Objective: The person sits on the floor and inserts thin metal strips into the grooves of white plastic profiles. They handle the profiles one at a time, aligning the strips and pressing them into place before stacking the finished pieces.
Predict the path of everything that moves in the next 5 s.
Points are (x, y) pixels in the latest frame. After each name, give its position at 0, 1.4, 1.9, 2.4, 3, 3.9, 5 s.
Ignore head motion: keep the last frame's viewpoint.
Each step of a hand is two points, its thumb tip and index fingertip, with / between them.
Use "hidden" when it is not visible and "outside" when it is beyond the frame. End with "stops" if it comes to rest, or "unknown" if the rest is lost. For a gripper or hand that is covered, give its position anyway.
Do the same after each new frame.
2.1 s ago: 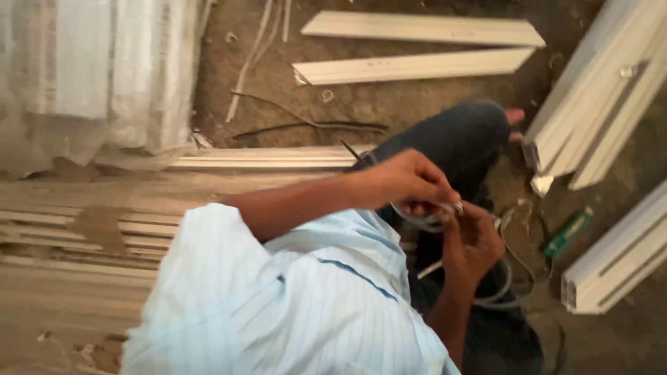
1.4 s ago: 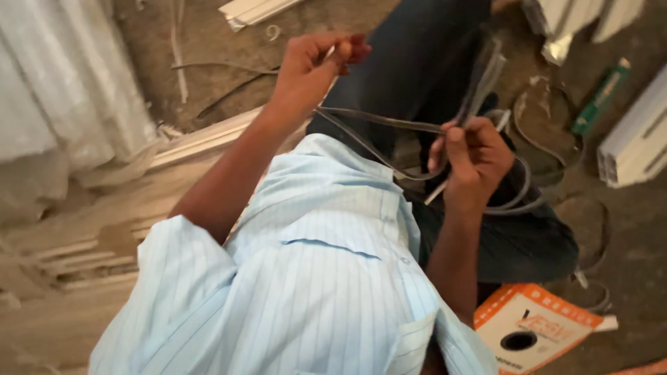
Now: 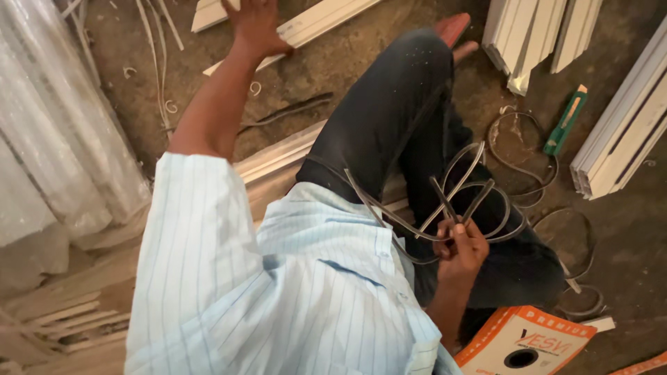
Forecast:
white mitred plastic profile: hidden (348, 41) (388, 101) (492, 158) (447, 144) hidden hidden
thin dark grey strip: (422, 231) (411, 232) (412, 235) (427, 205) (517, 209) (415, 229) (439, 218)
thin looped grey strip: (479, 203) (493, 212) (506, 227) (510, 235) (476, 190) stops
right hand: (461, 225)/(452, 228) (465, 223)/(461, 212) (478, 210)/(470, 202) (475, 150)/(463, 147) (580, 231)/(577, 222) (434, 228)/(428, 230) (449, 219)/(431, 227)

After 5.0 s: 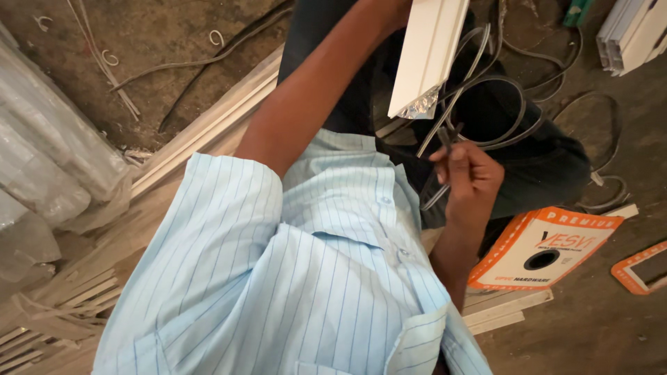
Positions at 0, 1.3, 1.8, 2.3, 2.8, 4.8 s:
thin dark grey strip: (446, 146) (425, 113) (424, 113) (418, 125) (421, 113) (415, 106)
right hand: (458, 145)/(437, 158) (427, 126)/(414, 135) (425, 127)/(413, 136) (418, 132)/(406, 124) (423, 123)/(411, 128) (415, 116)/(401, 122)

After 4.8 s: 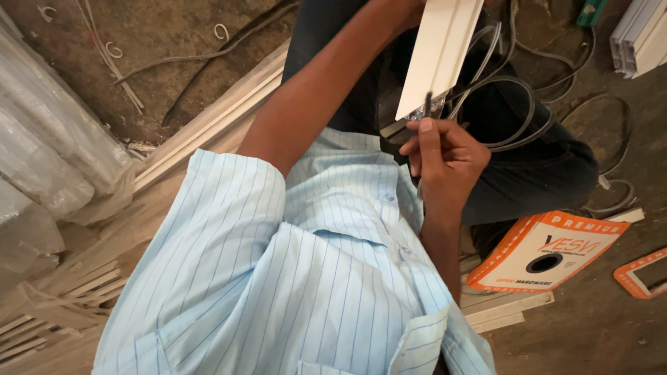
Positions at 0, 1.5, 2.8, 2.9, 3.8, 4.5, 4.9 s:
white mitred plastic profile: hidden outside (463, 7) (460, 15) (470, 7) (477, 3) outside
thin dark grey strip: (427, 109) (407, 154) (431, 81) (432, 80) (456, 43) (469, 24) (481, 22)
right hand: (426, 120)/(412, 126) (431, 90)/(446, 73) (442, 82)/(442, 72) (424, 104)/(429, 92) (420, 112)/(439, 87) (452, 48)/(452, 66) (528, 38)/(576, 10)

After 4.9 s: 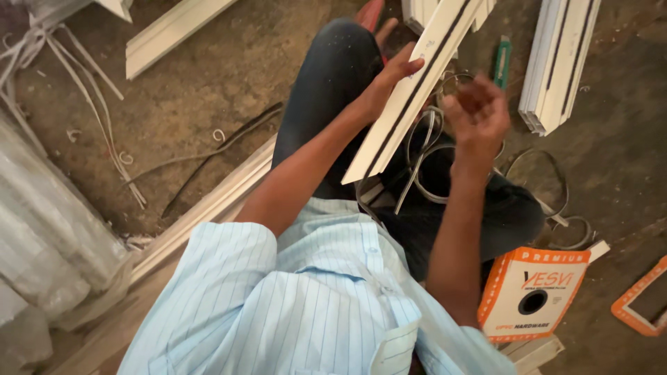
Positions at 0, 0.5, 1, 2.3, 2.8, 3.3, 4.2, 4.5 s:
white mitred plastic profile: (419, 75) (433, 76) (433, 66) (428, 101) (440, 91) (446, 81) (421, 85) (456, 99)
thin dark grey strip: (414, 92) (415, 103) (424, 81) (433, 101) (445, 91) (445, 85) (431, 78) (483, 78)
thin looped grey strip: (432, 165) (432, 165) (432, 165) (432, 165) (432, 165) (432, 165) (484, 176) (508, 181)
left hand: (415, 64)/(426, 54) (424, 71)/(438, 71) (426, 79)/(436, 64) (420, 108)/(432, 87) (417, 105)/(430, 96) (415, 105)/(425, 96) (424, 92)/(419, 67) (427, 101)/(426, 86)
right hand: (446, 98)/(473, 78) (443, 74)/(455, 59) (454, 47)/(457, 45) (543, 18)/(533, 29) (543, 14)/(531, 24) (552, 18)/(529, 20) (370, 141)/(427, 109) (428, 148)/(465, 123)

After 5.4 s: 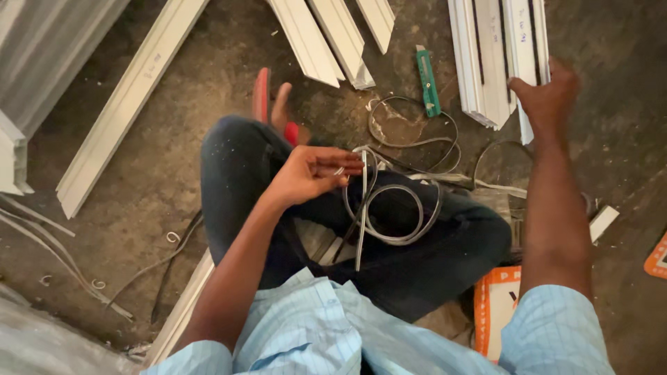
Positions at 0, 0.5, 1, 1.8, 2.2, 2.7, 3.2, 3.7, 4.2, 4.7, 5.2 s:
white mitred plastic profile: (526, 50) (512, 57) (510, 62) (511, 67) (509, 68) (509, 72) (450, 48) stops
white mitred plastic profile: (135, 94) (135, 94) (135, 94) (135, 94) (135, 94) (135, 94) (135, 94) (137, 107) (139, 120) (140, 131) (170, 110)
thin dark grey strip: (535, 42) (518, 48) (517, 56) (518, 61) (516, 62) (516, 67) (493, 78) (454, 96) stops
thin looped grey strip: (390, 208) (394, 209) (395, 211) (399, 211) (399, 213) (397, 216) (382, 226) (374, 228) (393, 203) stops
left hand: (341, 181)/(355, 157) (343, 185)/(357, 159) (342, 186)/(355, 161) (345, 187)/(359, 163) (343, 190)/(360, 168) (343, 191)/(361, 170) (349, 157)/(372, 150) (326, 146)/(367, 134) (254, 143)/(257, 137) (302, 49)/(270, 26) (285, 56)/(259, 34)
right hand: (514, 83)/(528, 68) (499, 84)/(518, 66) (497, 88)/(515, 73) (501, 85)/(514, 69) (498, 81)/(512, 70) (494, 82)/(519, 62) (445, 111)/(448, 91) (346, 189)/(344, 178) (448, 185)/(439, 173) (424, 212)/(418, 196) (415, 225)/(410, 218)

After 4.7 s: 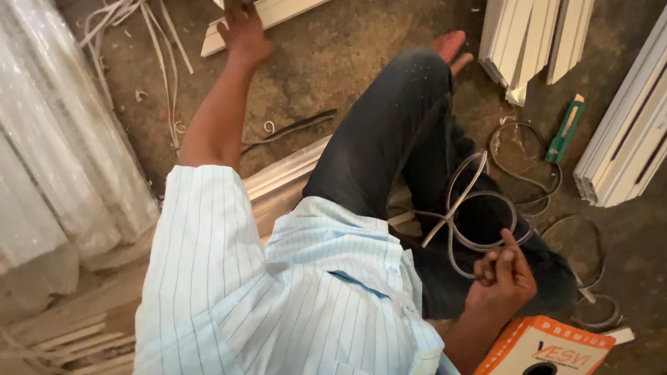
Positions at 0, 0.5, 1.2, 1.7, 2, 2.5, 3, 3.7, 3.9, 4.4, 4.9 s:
white mitred plastic profile: (271, 12) (320, 9) (380, 19) (455, 122) (458, 152) (448, 166) (443, 172) (451, 176) (453, 177) (493, 187) (470, 180)
thin looped grey strip: (477, 217) (475, 220) (465, 229) (477, 214) (490, 205) (497, 204) (500, 206) (505, 211) stops
left hand: (489, 41)/(480, 1) (478, 38)/(474, 2) (482, 45)/(471, 2) (460, 113)/(458, 89) (471, 121)/(471, 114) (429, 139)/(424, 143) (423, 142)/(420, 151) (434, 143)/(430, 155) (437, 143)/(433, 156) unknown
right hand: (508, 250)/(508, 234) (491, 256)/(490, 248) (521, 249)/(516, 248) (484, 246)/(479, 248) (437, 226)/(438, 221) (443, 211)/(466, 221) (447, 203)/(473, 213) (451, 203)/(473, 213) (453, 202)/(472, 216) (458, 202)/(473, 217) (451, 196)/(467, 193)

